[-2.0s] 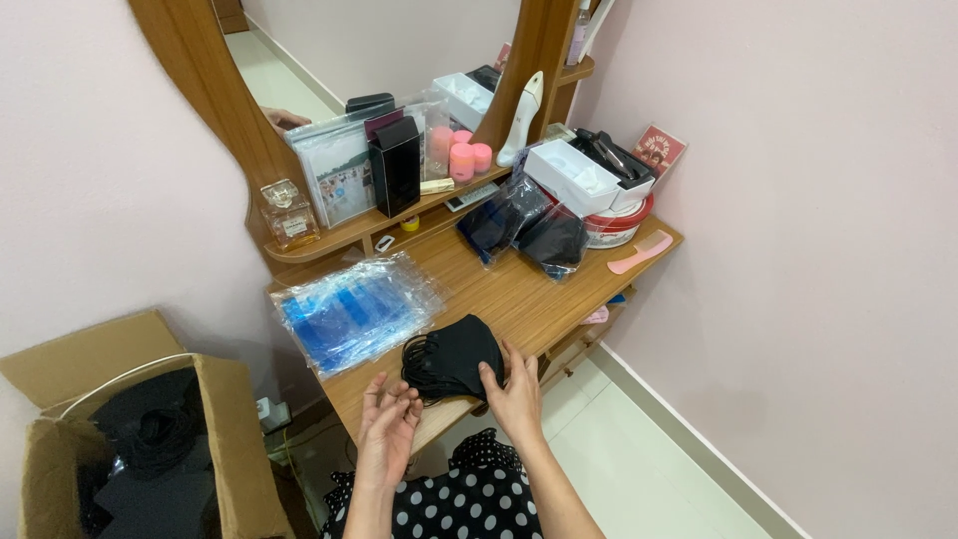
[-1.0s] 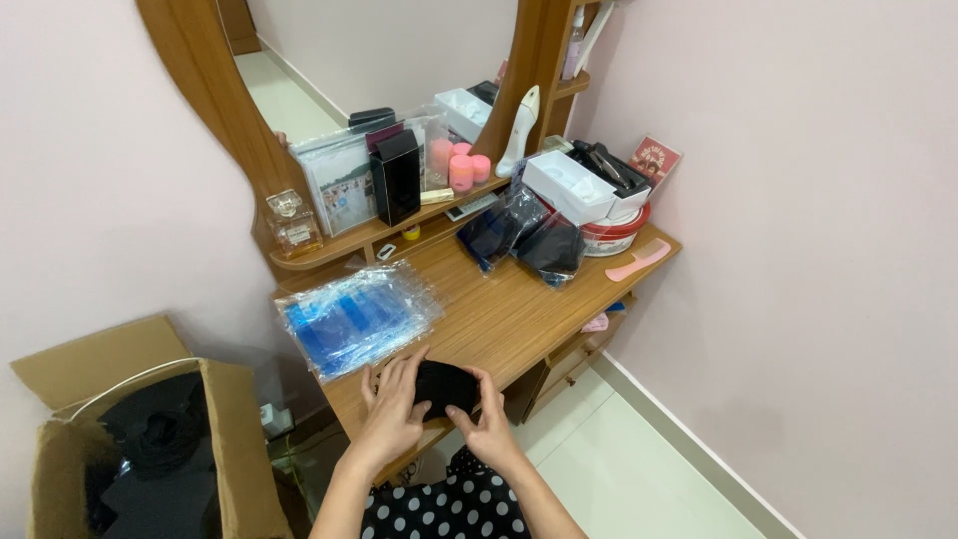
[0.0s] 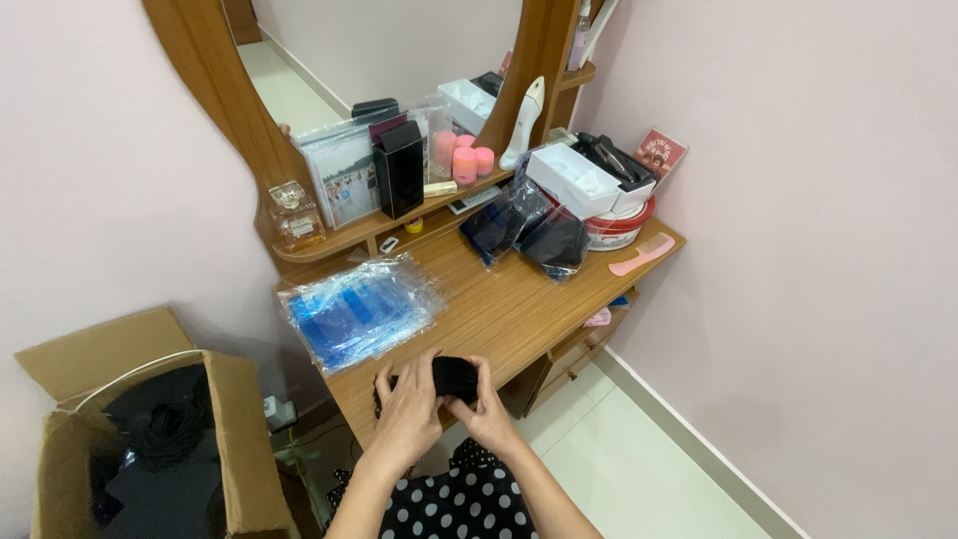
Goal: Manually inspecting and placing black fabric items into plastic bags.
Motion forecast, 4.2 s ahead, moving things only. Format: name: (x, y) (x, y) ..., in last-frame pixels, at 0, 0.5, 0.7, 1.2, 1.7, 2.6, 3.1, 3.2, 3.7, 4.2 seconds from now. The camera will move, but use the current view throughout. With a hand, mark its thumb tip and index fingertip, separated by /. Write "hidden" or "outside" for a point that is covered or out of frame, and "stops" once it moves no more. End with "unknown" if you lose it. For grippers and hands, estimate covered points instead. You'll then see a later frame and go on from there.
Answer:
stack of black face masks: (449, 380) (446, 380) (443, 369) (429, 392) (450, 377) (495, 372) (488, 382) (485, 385) (476, 391) (469, 408)
clear plastic bag with blue strip: hidden hidden hidden hidden (360, 311) (398, 369) (389, 385) (389, 388) (388, 385) (384, 353)
left hand: (427, 409)/(441, 352) (428, 407)/(435, 367) (435, 376)/(393, 335) (391, 369)/(405, 362) (362, 352)/(348, 316) (377, 421)/(380, 411) (422, 398)/(421, 399) (420, 401)/(419, 399) (415, 397)/(418, 401) (416, 403)/(415, 389)
right hand: (444, 399)/(456, 367) (442, 398)/(450, 375) (449, 381)/(460, 364) (440, 395)/(434, 383) (464, 376)/(455, 376) (514, 372)/(510, 370) (500, 379)/(506, 381) (496, 382)/(503, 386) (489, 386)/(496, 392) (479, 395)/(484, 396)

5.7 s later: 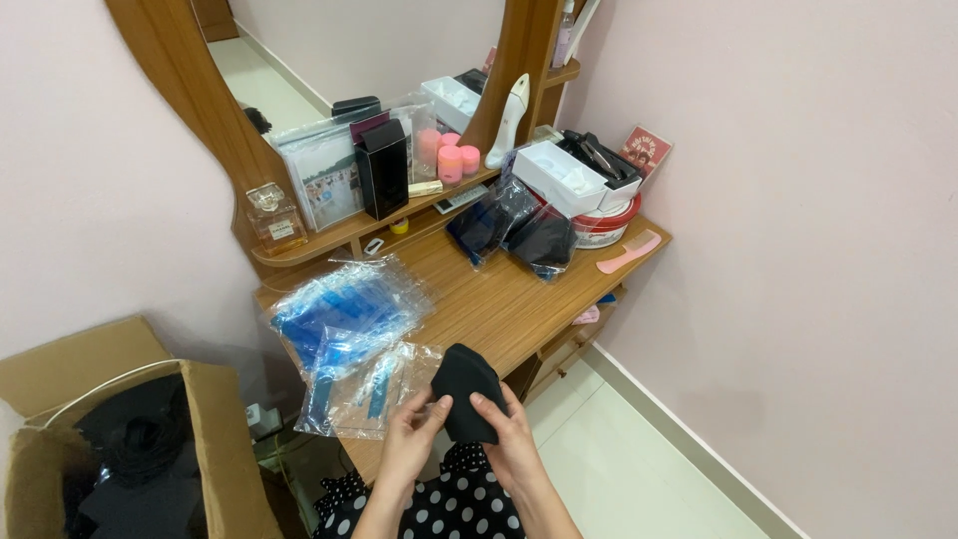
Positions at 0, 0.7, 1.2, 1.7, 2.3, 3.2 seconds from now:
stack of black face masks: (467, 392) (461, 402) (452, 417) (458, 410) (453, 406) (443, 392)
clear plastic bag with blue strip: (368, 389) (367, 391) (403, 388) (433, 385) (445, 402) (445, 379)
left hand: (447, 399)/(431, 383) (390, 411)/(391, 403) (411, 413)/(409, 400) (411, 417)/(321, 396) (419, 430)/(424, 406) (393, 415)/(374, 365)
right hand: (475, 395)/(476, 382) (464, 403)/(467, 392) (448, 414)/(449, 400) (461, 406)/(458, 390) (465, 399)/(452, 391) (445, 416)/(467, 362)

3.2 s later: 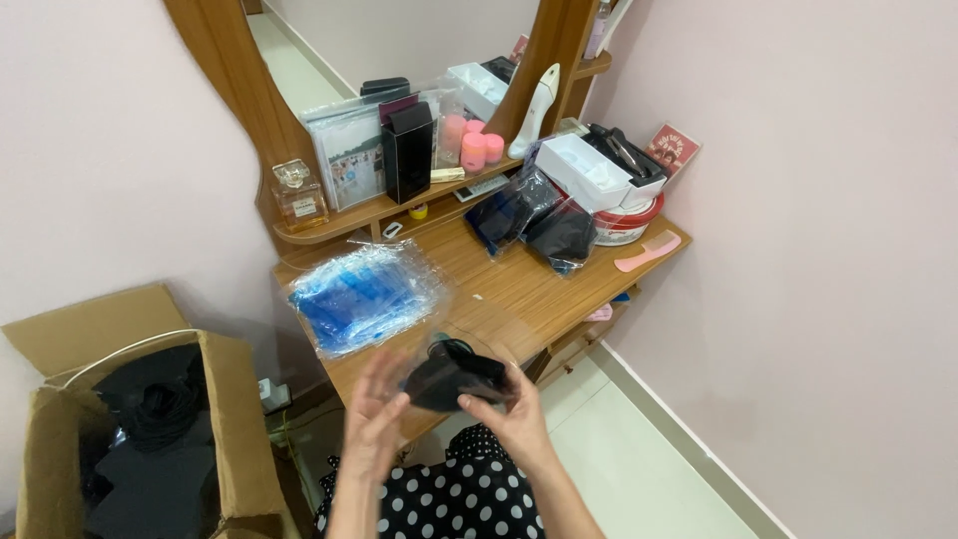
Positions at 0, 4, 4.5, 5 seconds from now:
stack of black face masks: (454, 379) (547, 255) stops
clear plastic bag with blue strip: (457, 367) (551, 252) stops
stack of black face masks: (157, 397) (149, 405) (149, 405) (224, 413)
left hand: (409, 397)/(391, 347) (155, 397)/(88, 424) (126, 385)/(107, 403) (238, 427)/(204, 420)

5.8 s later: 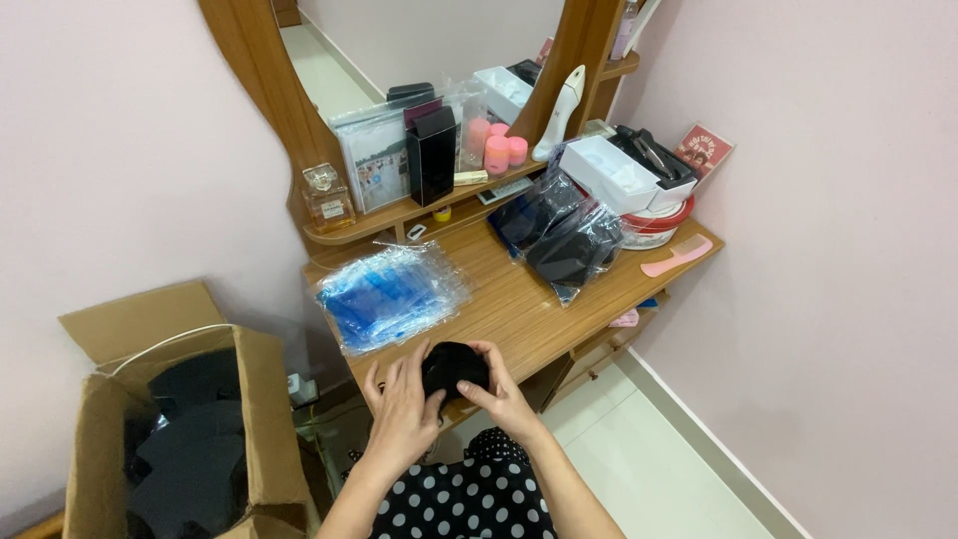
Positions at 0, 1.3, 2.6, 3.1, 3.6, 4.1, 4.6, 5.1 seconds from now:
stack of black face masks: (451, 371) (452, 368) (419, 361) stops
black face mask: hidden hidden hidden (435, 354) (487, 340) stops
left hand: (441, 397)/(429, 346) (437, 408)/(447, 334) (440, 376)/(433, 363) (438, 382)/(427, 362) (420, 378)/(415, 369) (434, 384)/(424, 371) (438, 384)/(426, 365) (437, 386)/(431, 371)
right hand: (457, 385)/(461, 351) (454, 385)/(450, 351) (451, 365)/(457, 342) (462, 354)/(461, 352) (506, 344)/(514, 331) (499, 357)/(506, 339) (480, 353)/(483, 331) (445, 371)/(445, 355)

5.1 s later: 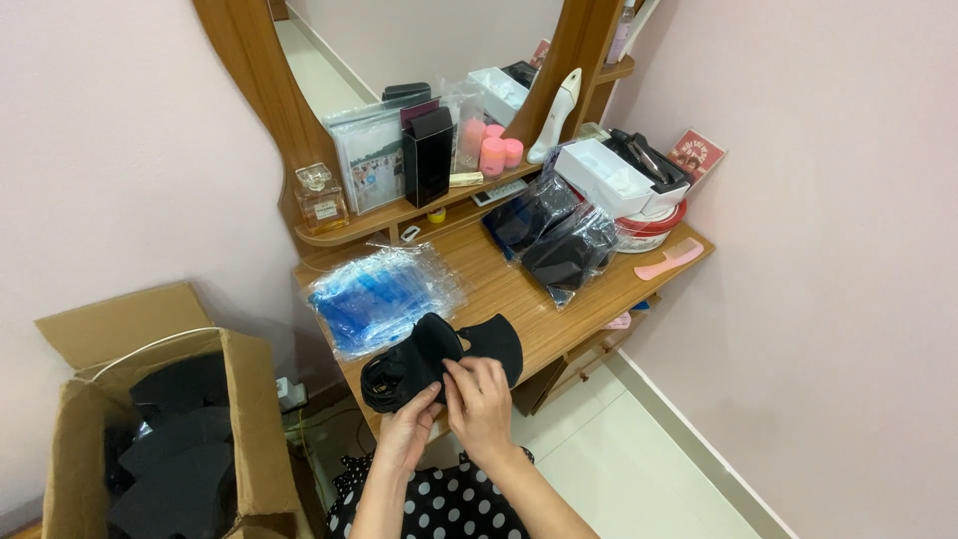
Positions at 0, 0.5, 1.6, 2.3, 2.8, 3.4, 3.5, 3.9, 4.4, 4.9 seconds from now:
black face mask: (433, 350) (429, 354) (489, 347) (497, 342) (497, 342) (497, 342) hidden hidden hidden hidden
black face mask: hidden hidden hidden hidden (431, 353) (431, 354) (460, 347) (493, 346) stops
right hand: (447, 375)/(447, 359) (454, 373)/(453, 366) (512, 358)/(514, 346) (474, 364)/(471, 344) (450, 376)/(449, 364) (466, 372)/(461, 364) (487, 358)/(487, 348) (521, 351)/(520, 344) stops

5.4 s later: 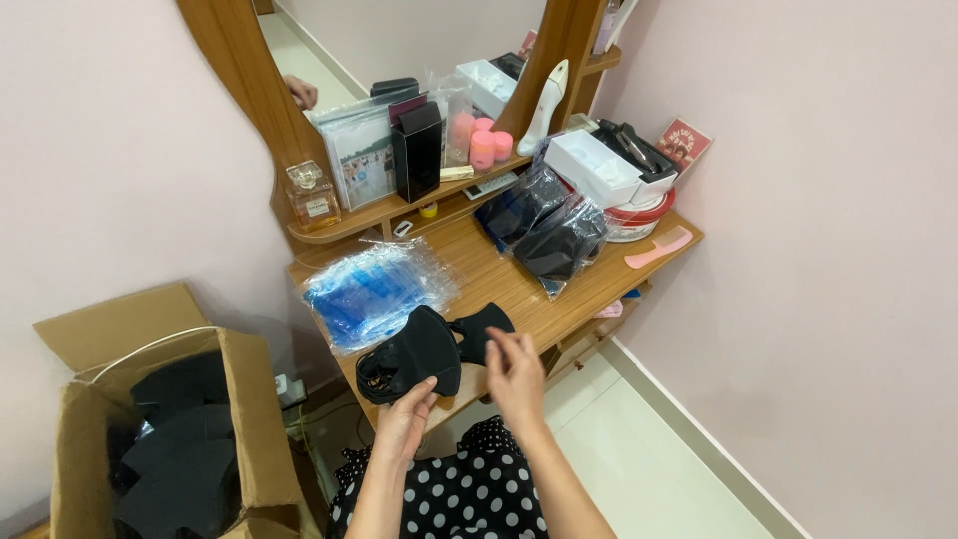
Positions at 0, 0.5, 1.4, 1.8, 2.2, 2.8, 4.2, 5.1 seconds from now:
black face mask: hidden hidden (429, 345) (424, 343) (486, 332) (486, 338) (487, 334) hidden
black face mask: hidden hidden hidden hidden hidden hidden (430, 346) (482, 341)
right hand: (489, 347)/(488, 330) (444, 375)/(450, 340) (442, 376)/(442, 362) (451, 364)/(448, 355) (508, 344)/(507, 343) (508, 356)/(514, 339) (449, 368)/(447, 363) (507, 349)/(508, 339)

